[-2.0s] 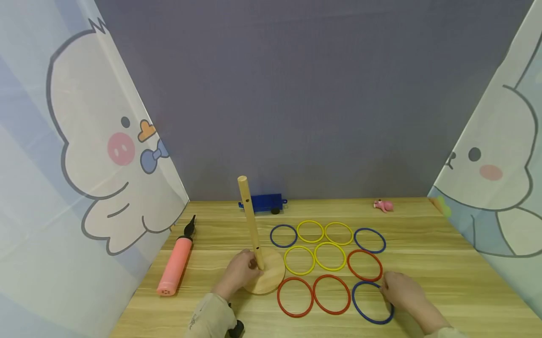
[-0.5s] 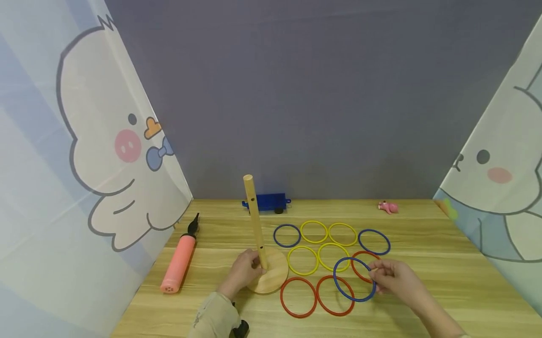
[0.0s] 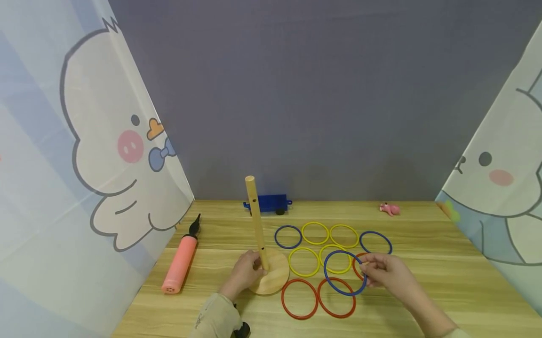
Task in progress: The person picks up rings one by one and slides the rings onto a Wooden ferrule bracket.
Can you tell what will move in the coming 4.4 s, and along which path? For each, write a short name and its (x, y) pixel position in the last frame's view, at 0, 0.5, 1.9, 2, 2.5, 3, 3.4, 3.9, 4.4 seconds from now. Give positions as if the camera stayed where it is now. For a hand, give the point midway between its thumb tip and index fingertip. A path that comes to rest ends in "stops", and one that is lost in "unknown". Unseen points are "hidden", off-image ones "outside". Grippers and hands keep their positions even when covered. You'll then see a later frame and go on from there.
blue plastic ring: (346, 273) (332, 268) (300, 245) (297, 242) (284, 231) (273, 214) (267, 193) (264, 188) (263, 190)
right hand: (362, 270) (349, 262) (319, 236) (315, 233) (302, 222) (292, 203) (287, 186) (284, 181) (282, 184)

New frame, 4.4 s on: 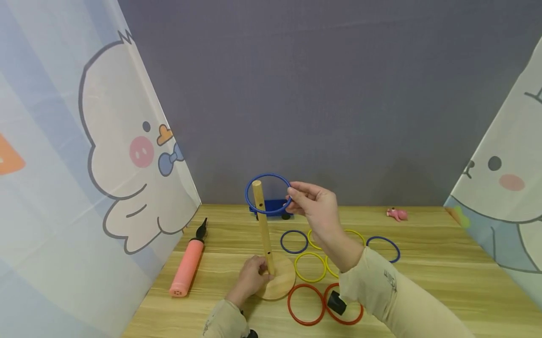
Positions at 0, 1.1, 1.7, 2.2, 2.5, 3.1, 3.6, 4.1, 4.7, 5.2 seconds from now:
blue plastic ring: (269, 193) (272, 225) (275, 243) (278, 250) (279, 254) (276, 264) (273, 273) stops
left hand: (271, 281) (270, 281) (271, 280) (268, 282) (261, 287) stops
right hand: (289, 188) (288, 221) (289, 239) (293, 247) (294, 252) (289, 261) (285, 271) (291, 272) (314, 296) (320, 299)

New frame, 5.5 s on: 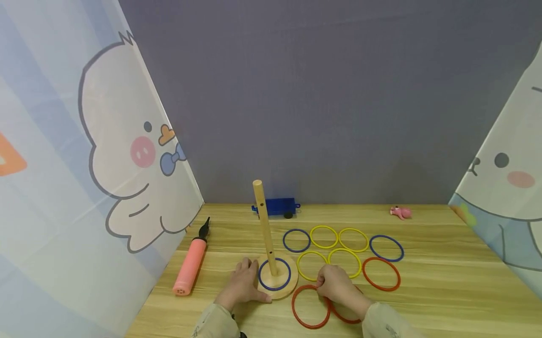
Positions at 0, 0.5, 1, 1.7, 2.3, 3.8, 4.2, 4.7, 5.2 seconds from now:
red plastic ring: (311, 306) (311, 301) (308, 286) (302, 273) (292, 271) (278, 231) (274, 212) (269, 194) (269, 200)
right hand: (323, 298) (322, 295) (322, 283) (318, 270) (308, 266) (296, 227) (294, 207) (290, 189) (287, 196)

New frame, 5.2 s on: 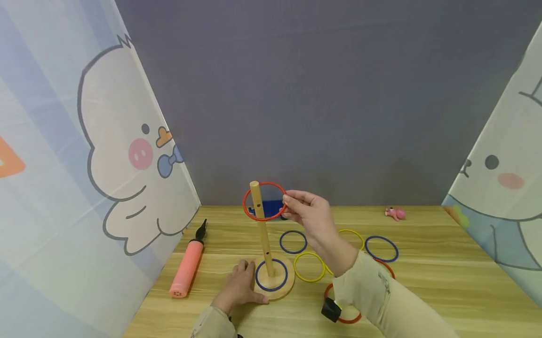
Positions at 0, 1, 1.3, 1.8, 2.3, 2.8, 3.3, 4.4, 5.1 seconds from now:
red plastic ring: (265, 201) (276, 232) (276, 245) (276, 268) (270, 273) stops
right hand: (284, 197) (291, 231) (291, 244) (289, 266) (283, 271) (284, 274) (300, 275) (349, 300) (361, 305)

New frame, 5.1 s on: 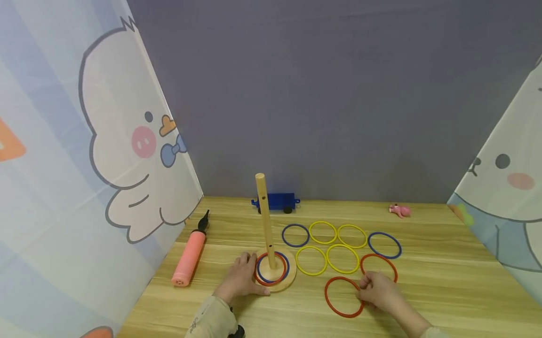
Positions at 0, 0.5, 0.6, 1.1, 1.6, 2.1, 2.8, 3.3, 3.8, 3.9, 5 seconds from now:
red plastic ring: (344, 297) (346, 301) (347, 304) (345, 304) (333, 300) (321, 289) (296, 273) (287, 256) (280, 241) (280, 237) (275, 200)
right hand: (363, 300) (366, 304) (367, 305) (361, 305) (350, 300) (336, 288) (311, 269) (303, 251) (297, 235) (297, 231) (296, 194)

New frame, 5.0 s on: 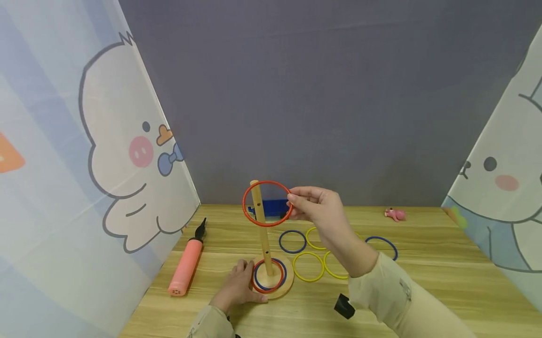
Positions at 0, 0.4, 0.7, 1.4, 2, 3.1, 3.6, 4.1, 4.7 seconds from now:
red plastic ring: (268, 204) (266, 195) (265, 193) (267, 209) (271, 227) (272, 265) (270, 273) stops
right hand: (288, 197) (285, 189) (283, 189) (285, 206) (287, 224) (285, 263) (283, 273) (291, 276) (333, 281)

